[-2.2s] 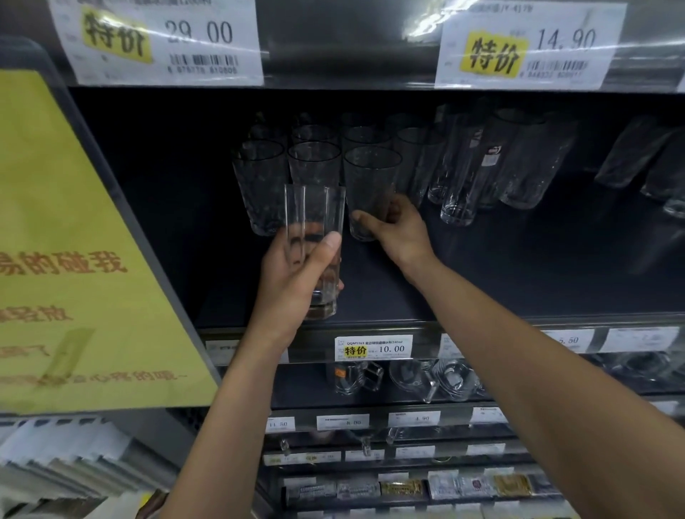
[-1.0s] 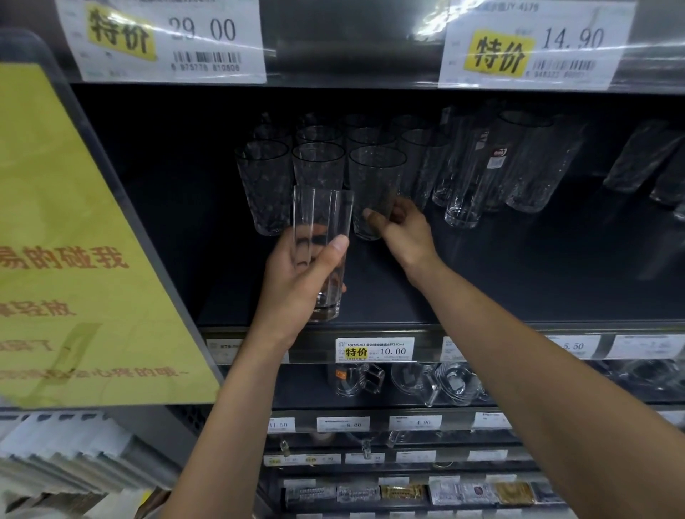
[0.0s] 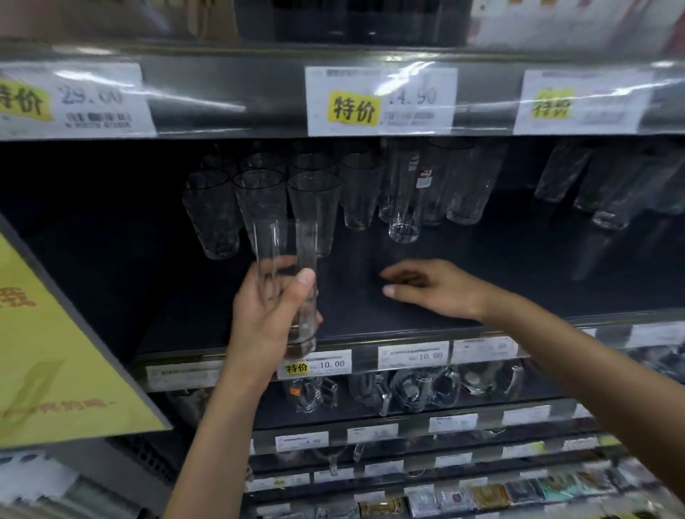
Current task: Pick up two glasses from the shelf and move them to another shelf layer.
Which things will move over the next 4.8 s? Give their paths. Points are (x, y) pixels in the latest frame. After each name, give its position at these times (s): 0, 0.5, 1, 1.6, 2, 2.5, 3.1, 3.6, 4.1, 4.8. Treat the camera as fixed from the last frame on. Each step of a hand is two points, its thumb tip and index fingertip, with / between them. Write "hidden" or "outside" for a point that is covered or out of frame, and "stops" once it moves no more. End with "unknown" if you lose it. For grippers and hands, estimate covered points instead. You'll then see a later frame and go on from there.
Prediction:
clear faceted straight glass: (288, 287) (461, 273) (563, 246) (545, 220) (530, 205) (514, 189) (508, 182) stops
left hand: (308, 273)/(298, 260) (468, 256)/(451, 249) (593, 237)/(544, 228) (566, 228)/(529, 219) (546, 234)/(506, 225) (521, 211)/(490, 205) (510, 202)/(486, 199) (510, 199)/(482, 195) (506, 201)/(487, 202) (504, 206)/(491, 209)
right hand: (385, 292)/(379, 279) (576, 294)/(548, 280) (651, 317)/(594, 280) (639, 320)/(593, 277) (644, 320)/(591, 276) (651, 318)/(590, 276) (641, 319)/(590, 275) (643, 319)/(590, 275) (653, 317)/(589, 275) (647, 319)/(591, 274)

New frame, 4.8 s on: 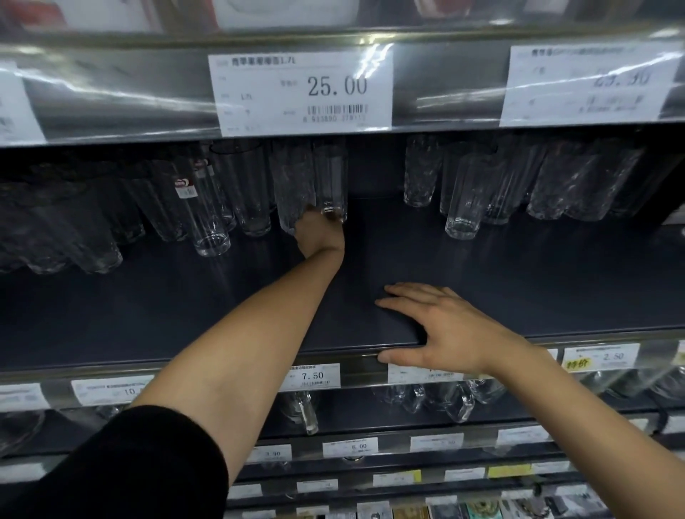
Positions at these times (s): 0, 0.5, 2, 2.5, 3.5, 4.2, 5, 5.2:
diamond-patterned glass: (557, 181) (557, 181) (557, 181) (557, 181) (559, 181) (577, 201) (658, 232) outside
bark-textured straight glass: (600, 181) (600, 181) (600, 181) (600, 181) (605, 180) (630, 198) outside outside
left hand: (329, 214)/(321, 217) (316, 277)/(320, 269) outside outside/(673, 236) (581, 192)/(537, 188) (598, 221)/(553, 196) outside/(631, 209) outside/(630, 259)
right hand: (382, 356)/(373, 296) (392, 312)/(396, 289) outside outside (596, 196)/(600, 202) (622, 226)/(627, 205) outside/(683, 202) outside

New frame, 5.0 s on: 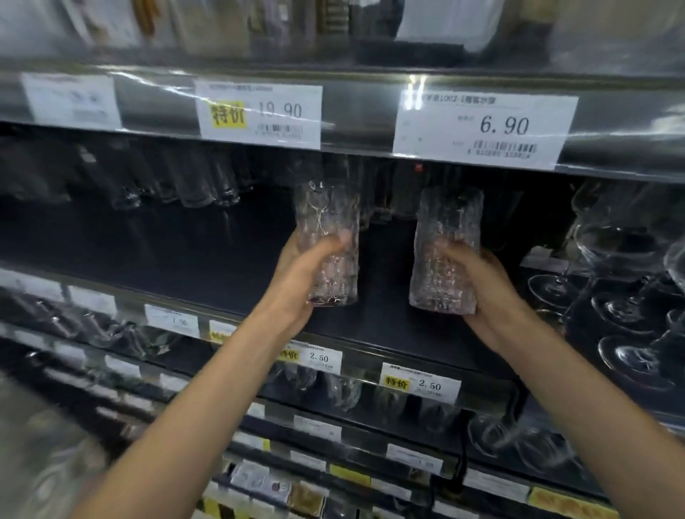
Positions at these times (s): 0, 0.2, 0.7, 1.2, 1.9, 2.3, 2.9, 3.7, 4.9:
diamond-patterned glass: (329, 244) (264, 291) outside outside outside outside outside outside outside
bark-textured straight glass: (446, 251) (399, 277) (109, 445) outside outside outside (44, 212) (98, 207) (143, 183)
left hand: (352, 240)/(344, 223) (275, 261)/(285, 260) outside outside outside outside outside outside outside
right hand: (432, 246)/(426, 230) (397, 257)/(368, 258) (80, 431)/(98, 381) outside outside outside/(17, 197) (47, 211)/(97, 204) (101, 228)/(142, 226) (142, 217)/(179, 212)

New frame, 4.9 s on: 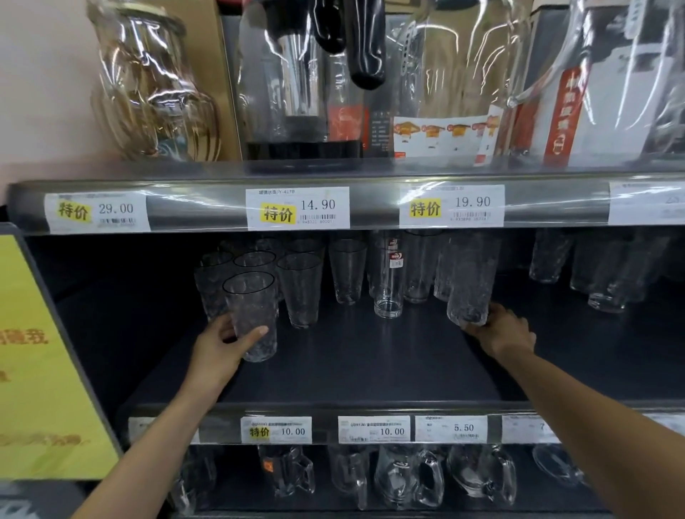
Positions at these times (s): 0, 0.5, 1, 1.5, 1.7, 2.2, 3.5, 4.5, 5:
left hand: (266, 328)/(250, 314) (261, 326)/(249, 309) (257, 327)/(250, 309) (257, 324)/(242, 312) (256, 323)/(242, 309) (255, 324)/(246, 308) (501, 417)/(513, 415) outside (654, 300)/(597, 292)
right hand: (457, 320)/(482, 308) (466, 319)/(490, 314) (471, 318)/(484, 313) (471, 317)/(481, 312) (472, 318)/(482, 313) (472, 317)/(483, 316) outside outside outside

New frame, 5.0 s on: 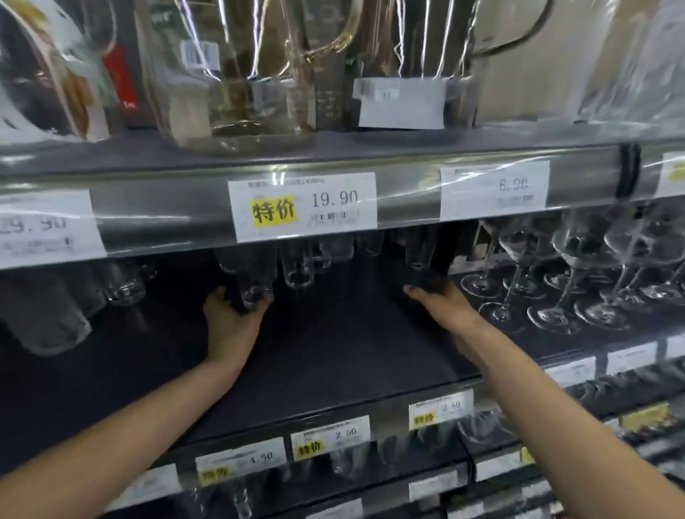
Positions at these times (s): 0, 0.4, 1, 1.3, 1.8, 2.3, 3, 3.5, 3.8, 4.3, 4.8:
clear faceted straight glass: (255, 274) (252, 270) (251, 266) (253, 264) (285, 324) outside hidden hidden hidden hidden outside
tapered hammered glass: (421, 248) (421, 251) (421, 244) (422, 242) (457, 290) (432, 473) hidden hidden hidden hidden outside
left hand: (273, 296)/(232, 290) (280, 272)/(245, 273) (276, 277)/(249, 272) (280, 280)/(249, 278) (319, 317)/(288, 302) outside unknown
right hand: (402, 286)/(415, 281) (402, 260)/(431, 256) (401, 250)/(433, 252) (400, 257)/(434, 256) (416, 308)/(418, 284) (351, 426)/(307, 413) unknown

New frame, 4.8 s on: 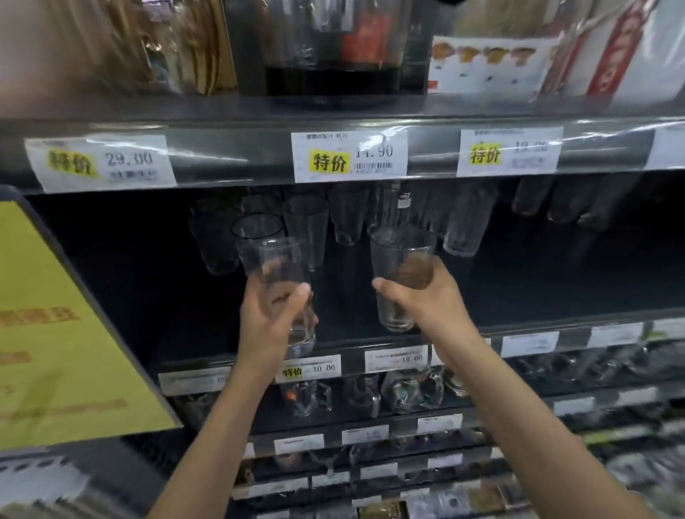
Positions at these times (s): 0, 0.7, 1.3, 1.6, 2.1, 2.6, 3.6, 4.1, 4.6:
clear faceted straight glass: (285, 297) (292, 300) (291, 301) (290, 300) (292, 304) (288, 302) (518, 301) (599, 277) (583, 272)
tapered hammered glass: (401, 278) (358, 246) (355, 234) stops
left hand: (308, 284)/(285, 262) (313, 293)/(294, 261) (313, 295)/(293, 262) (316, 294)/(294, 263) (316, 292)/(294, 265) (312, 295)/(293, 263) (539, 276)/(508, 268) (631, 263)/(569, 248) (609, 273)/(566, 252)
right hand: (373, 279)/(399, 259) (331, 263)/(368, 240) (338, 263)/(362, 247) (344, 261)/(365, 244) (349, 261)/(367, 246) (352, 262)/(370, 248) (597, 326)/(585, 309) (636, 324)/(601, 284) (639, 323)/(604, 280)

